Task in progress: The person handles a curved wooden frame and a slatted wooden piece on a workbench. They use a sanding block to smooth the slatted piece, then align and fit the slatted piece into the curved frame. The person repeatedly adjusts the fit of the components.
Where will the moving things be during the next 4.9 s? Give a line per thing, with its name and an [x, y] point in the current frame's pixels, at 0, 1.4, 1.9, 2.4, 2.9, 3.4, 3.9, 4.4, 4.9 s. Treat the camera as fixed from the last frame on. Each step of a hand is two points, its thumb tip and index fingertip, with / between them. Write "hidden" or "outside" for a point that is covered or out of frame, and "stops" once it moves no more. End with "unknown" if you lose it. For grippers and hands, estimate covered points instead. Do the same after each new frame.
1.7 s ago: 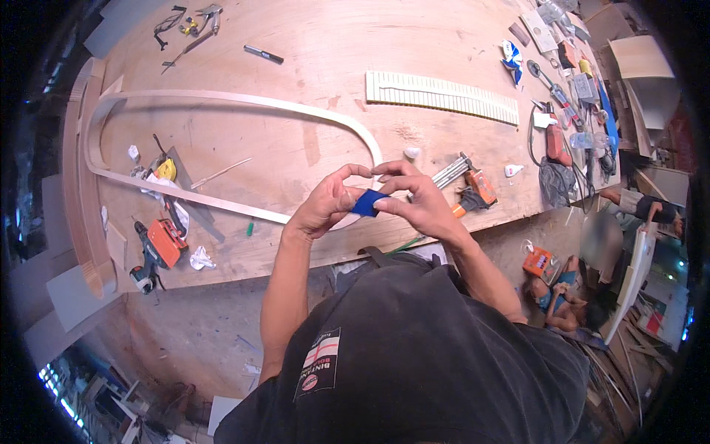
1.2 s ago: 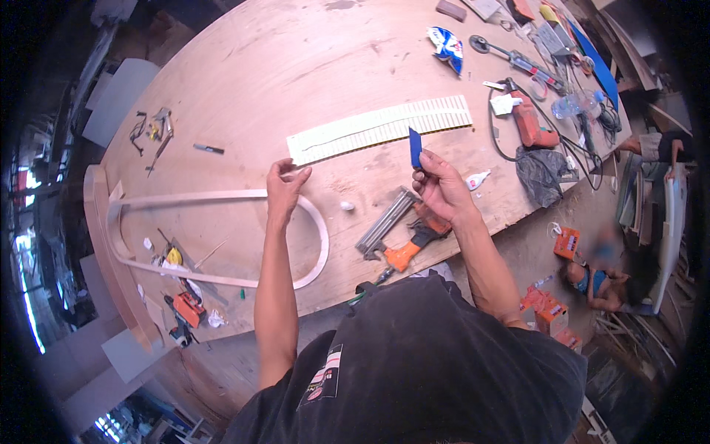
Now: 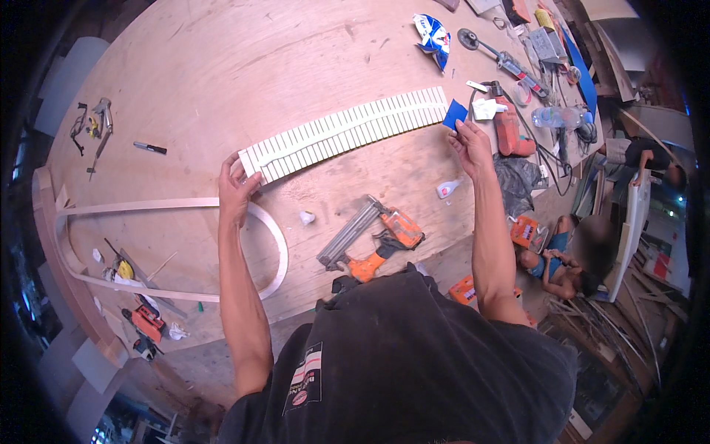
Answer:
small blue spreader card: [455, 115] [385, 119] [403, 106] [351, 124] [357, 122] [387, 115] [395, 117] [393, 126] [385, 136]
left hand: [258, 172]/[244, 154] [246, 170]/[267, 160] [245, 169]/[270, 157] [246, 169]/[268, 157] [247, 168]/[271, 157] [247, 169]/[270, 157] stops
right hand: [457, 122]/[453, 118] [395, 126]/[391, 115] [407, 111]/[406, 104] [360, 130]/[358, 122] [360, 128]/[362, 122] [389, 121]/[387, 115] [400, 128]/[397, 117] [402, 134]/[398, 124] [408, 140]/[402, 127]

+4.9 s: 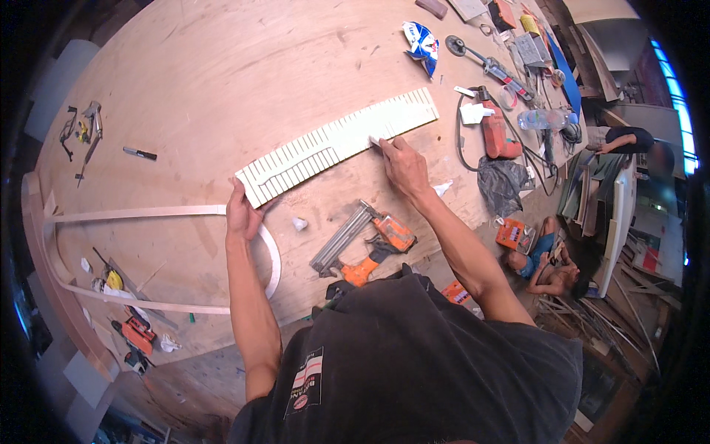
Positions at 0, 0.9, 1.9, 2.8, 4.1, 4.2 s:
small blue spreader card: [376, 142] [376, 116] [424, 117] [366, 138] [321, 139] [322, 143]
right hand: [399, 145]/[393, 133] [384, 123]/[378, 112] [439, 121]/[433, 114] [383, 141]/[377, 132] [338, 143]/[325, 135] [340, 146]/[327, 138]

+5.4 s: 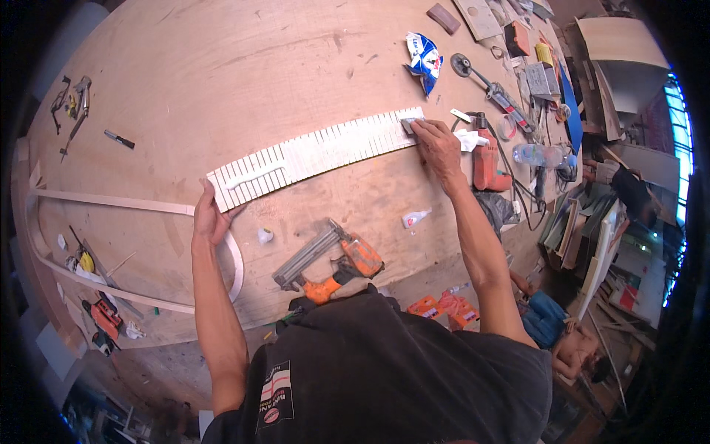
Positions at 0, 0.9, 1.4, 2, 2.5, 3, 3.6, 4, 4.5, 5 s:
small blue spreader card: [410, 125] [423, 130] [411, 140] [410, 135] [410, 121] [319, 148] [295, 164] [282, 179] [319, 160] [308, 170]
left hand: [206, 179]/[230, 172] [207, 179]/[229, 173] [208, 179]/[231, 172] [208, 178]/[232, 171] [207, 178]/[231, 171] [208, 177]/[233, 170] [214, 172]/[240, 163] [222, 170]/[248, 162] stops
right hand: [421, 135]/[414, 122] [436, 141]/[431, 128] [419, 152]/[416, 140] [413, 143]/[413, 132] [409, 132]/[407, 121] [328, 156]/[324, 148] [301, 170]/[297, 161] [290, 188]/[284, 177] [323, 167]/[323, 155] [315, 180]/[311, 168]

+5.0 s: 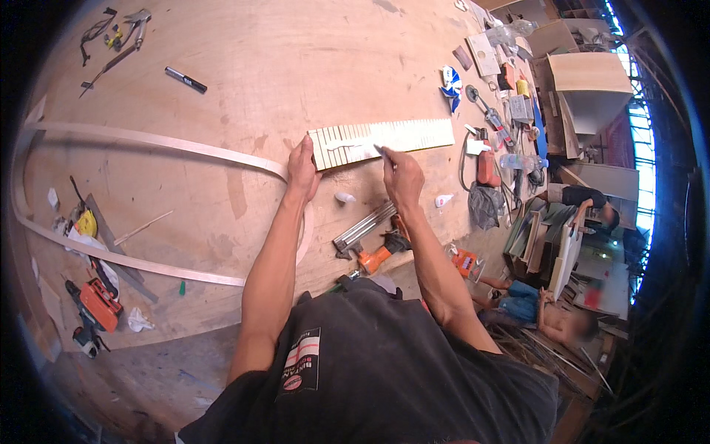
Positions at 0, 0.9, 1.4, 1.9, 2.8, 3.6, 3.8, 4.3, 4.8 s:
small blue spreader card: [380, 151] [354, 148] [318, 159] [357, 156] [390, 129] [394, 126] [396, 128] [344, 128] [350, 120]
left hand: [306, 136]/[325, 133] [309, 137]/[335, 133] [281, 138]/[333, 133] [279, 135]/[333, 131] [320, 134]/[341, 131] [294, 124]/[337, 122] [295, 124]/[339, 123] [302, 125]/[343, 123] [306, 125]/[343, 124]
right hand: [386, 160]/[383, 150] [356, 157]/[352, 147] [335, 165]/[334, 153] [363, 161]/[362, 152] [390, 133]/[388, 126] [398, 128]/[398, 126] [398, 130]/[398, 126] [347, 129]/[348, 123] [352, 122]/[352, 114]

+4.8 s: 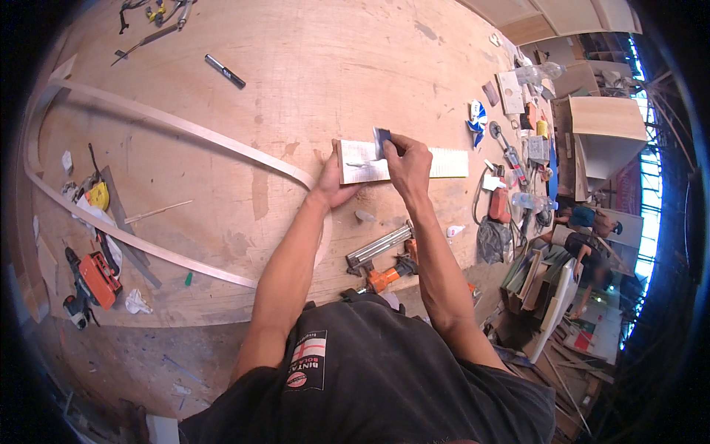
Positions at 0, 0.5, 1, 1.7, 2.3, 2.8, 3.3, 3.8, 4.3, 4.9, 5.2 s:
slatted wooden strip: [408, 161] [411, 161] [412, 163] [387, 156] stops
small blue spreader card: [382, 141] [388, 160] [356, 161] [448, 158] [406, 157] [423, 157] [457, 161] [460, 164] [404, 164] [407, 170] [436, 174]
left hand: [336, 139]/[372, 143] [338, 137]/[373, 142] [335, 139]/[367, 146] [322, 160]/[296, 131] [311, 180]/[317, 135] [305, 178]/[313, 140] [303, 179]/[311, 139] stops
right hand: [384, 143]/[383, 136] [390, 164]/[391, 157] [368, 162]/[366, 152] [456, 162]/[451, 155] [417, 154]/[406, 154] [436, 157]/[425, 157] [469, 163]/[460, 162] [471, 163]/[464, 161] [416, 165]/[404, 165] [421, 164]/[409, 167] [447, 170]/[437, 169]

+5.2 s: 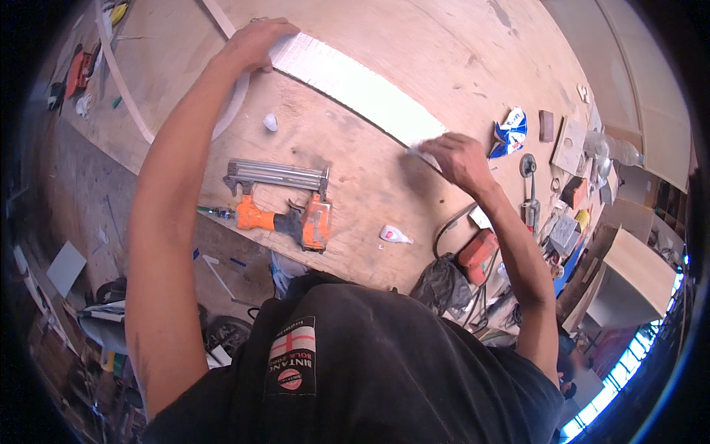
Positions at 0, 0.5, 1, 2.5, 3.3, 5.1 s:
small blue spreader card: [417, 150] [403, 125] [451, 176] [461, 158] [458, 148] [289, 69]
left hand: [260, 63]/[294, 29] [259, 64]/[292, 29] [258, 62]/[292, 29] [256, 64]/[290, 30] [255, 63]/[290, 29] [274, 81]/[302, 39]
right hand: [434, 153]/[422, 145] [427, 135]/[414, 125] [469, 189]/[455, 178] [477, 169]/[464, 160] [468, 167]/[462, 153] [302, 81]/[309, 71]

